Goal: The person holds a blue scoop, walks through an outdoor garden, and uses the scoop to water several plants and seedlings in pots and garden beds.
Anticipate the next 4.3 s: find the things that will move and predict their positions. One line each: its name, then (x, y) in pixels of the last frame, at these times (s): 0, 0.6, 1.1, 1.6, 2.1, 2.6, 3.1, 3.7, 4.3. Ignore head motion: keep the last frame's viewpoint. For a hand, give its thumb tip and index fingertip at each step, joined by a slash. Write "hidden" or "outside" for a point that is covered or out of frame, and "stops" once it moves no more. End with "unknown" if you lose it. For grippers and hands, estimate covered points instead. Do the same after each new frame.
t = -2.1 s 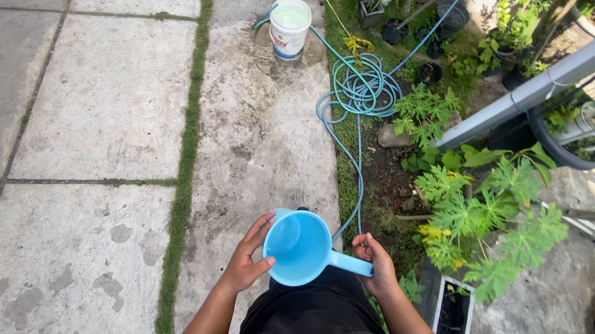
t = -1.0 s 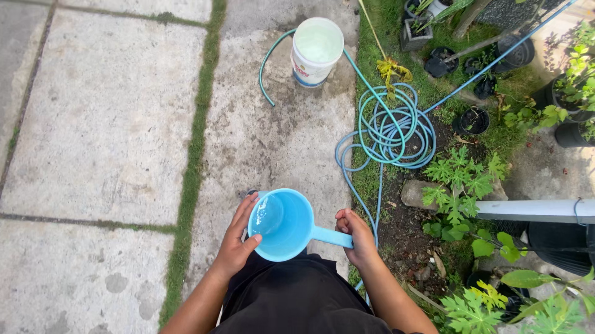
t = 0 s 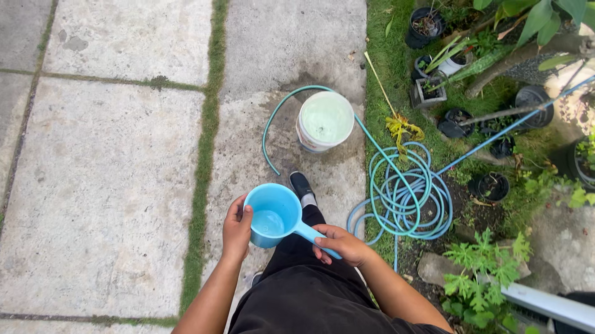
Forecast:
blue plastic scoop: (273, 215) (340, 117) (323, 126) (324, 113) (321, 110) (235, 177) outside outside outside
left hand: (249, 206)/(248, 196) (309, 138)/(303, 143) (296, 154)/(301, 160) (265, 173)/(281, 175) (257, 180)/(269, 180) (224, 252)/(216, 245) outside outside outside
right hand: (317, 240)/(307, 237) (341, 130)/(342, 127) (321, 145)/(324, 142) (328, 132)/(330, 134) (336, 133)/(338, 134) (283, 177)/(279, 175) (208, 333)/outside outside outside

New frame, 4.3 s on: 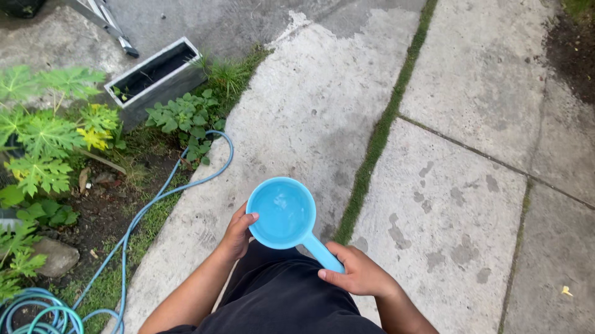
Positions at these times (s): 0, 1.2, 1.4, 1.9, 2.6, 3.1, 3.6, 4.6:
blue plastic scoop: (282, 214) outside outside outside outside outside outside outside
left hand: (256, 217)/(262, 198) outside outside outside outside outside outside outside
right hand: (321, 271)/(328, 263) outside outside outside outside outside outside outside

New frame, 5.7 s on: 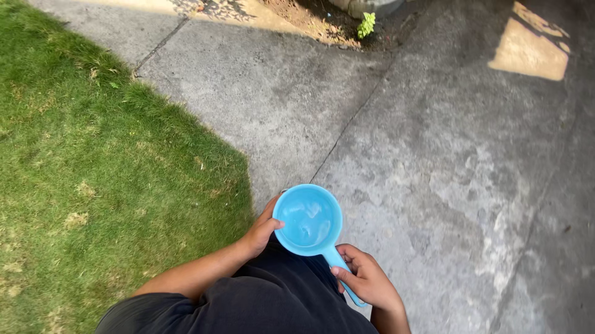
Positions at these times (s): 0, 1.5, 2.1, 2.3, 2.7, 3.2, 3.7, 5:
blue plastic scoop: (308, 221) outside outside outside outside outside outside outside
left hand: (280, 224)/(289, 196) outside outside outside outside outside outside outside
right hand: (334, 268)/(331, 257) outside outside outside outside outside outside outside

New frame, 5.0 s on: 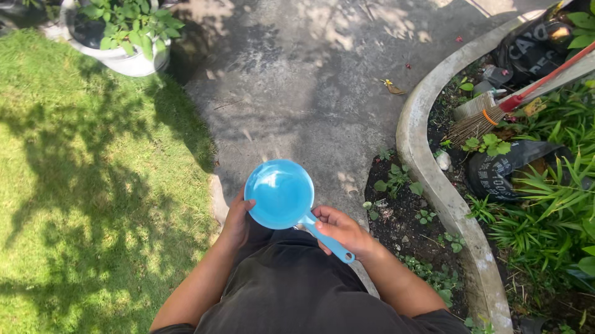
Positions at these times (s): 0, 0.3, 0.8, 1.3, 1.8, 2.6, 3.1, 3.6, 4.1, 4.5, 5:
blue plastic scoop: (280, 195) (306, 115) (345, 8) outside outside outside outside outside outside outside outside
left hand: (251, 202)/(257, 180) (280, 117)/(285, 106) (322, 8)/(328, 10) outside outside outside outside outside outside outside outside
right hand: (317, 225)/(307, 222) (327, 137)/(323, 142) (364, 16)/(358, 26) outside outside outside outside outside outside outside outside

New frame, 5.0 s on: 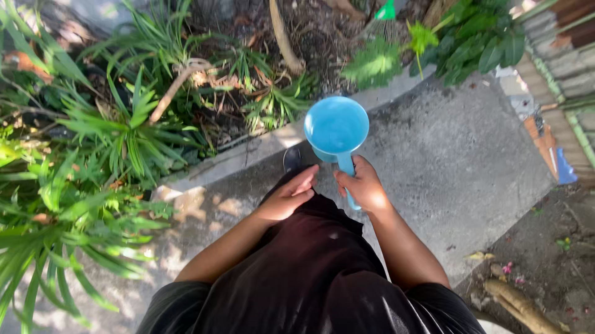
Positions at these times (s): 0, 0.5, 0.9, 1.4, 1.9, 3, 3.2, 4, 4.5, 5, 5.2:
blue plastic scoop: (337, 128) outside outside outside outside outside outside outside outside outside outside
left hand: (310, 192)/(314, 167) (325, 47)/(317, 25) outside outside outside (348, 3)/(329, 6) (350, 7)/(332, 9) (360, 18)/(344, 12) (363, 18)/(350, 12) stops
right hand: (337, 171)/(339, 168) (321, 19)/(319, 21) outside outside outside outside outside outside outside outside outside

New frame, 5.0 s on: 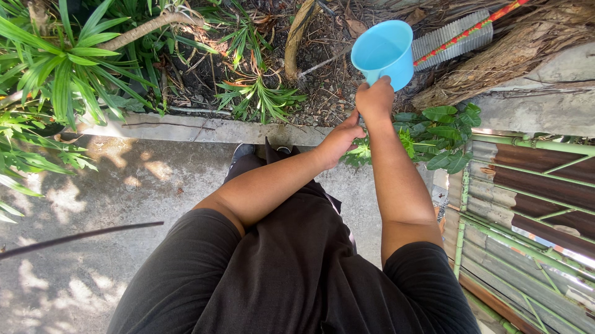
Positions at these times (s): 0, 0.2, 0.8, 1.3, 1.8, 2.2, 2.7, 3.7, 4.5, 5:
blue plastic scoop: (383, 55) (383, 53) (382, 51) (369, 60) (358, 62) (356, 54) (377, 37) (367, 107) (274, 215) (221, 285)
left hand: (363, 133)/(357, 106) (363, 132)/(356, 105) (362, 133)/(357, 105) (353, 134)/(351, 111) (343, 134)/(341, 115) (341, 133)/(341, 115) (347, 134)/(348, 113) (260, 168)/(267, 152) (261, 246)/(239, 215) (212, 328)/(185, 291)
right hand: (367, 84)/(380, 84) (366, 83)/(379, 82) (364, 80)/(377, 81) (351, 88)/(366, 87) (341, 92)/(354, 90) (338, 88)/(351, 85) (347, 87)/(360, 78) (346, 157)/(352, 145) (320, 240)/(314, 228) (290, 287)/(271, 265)

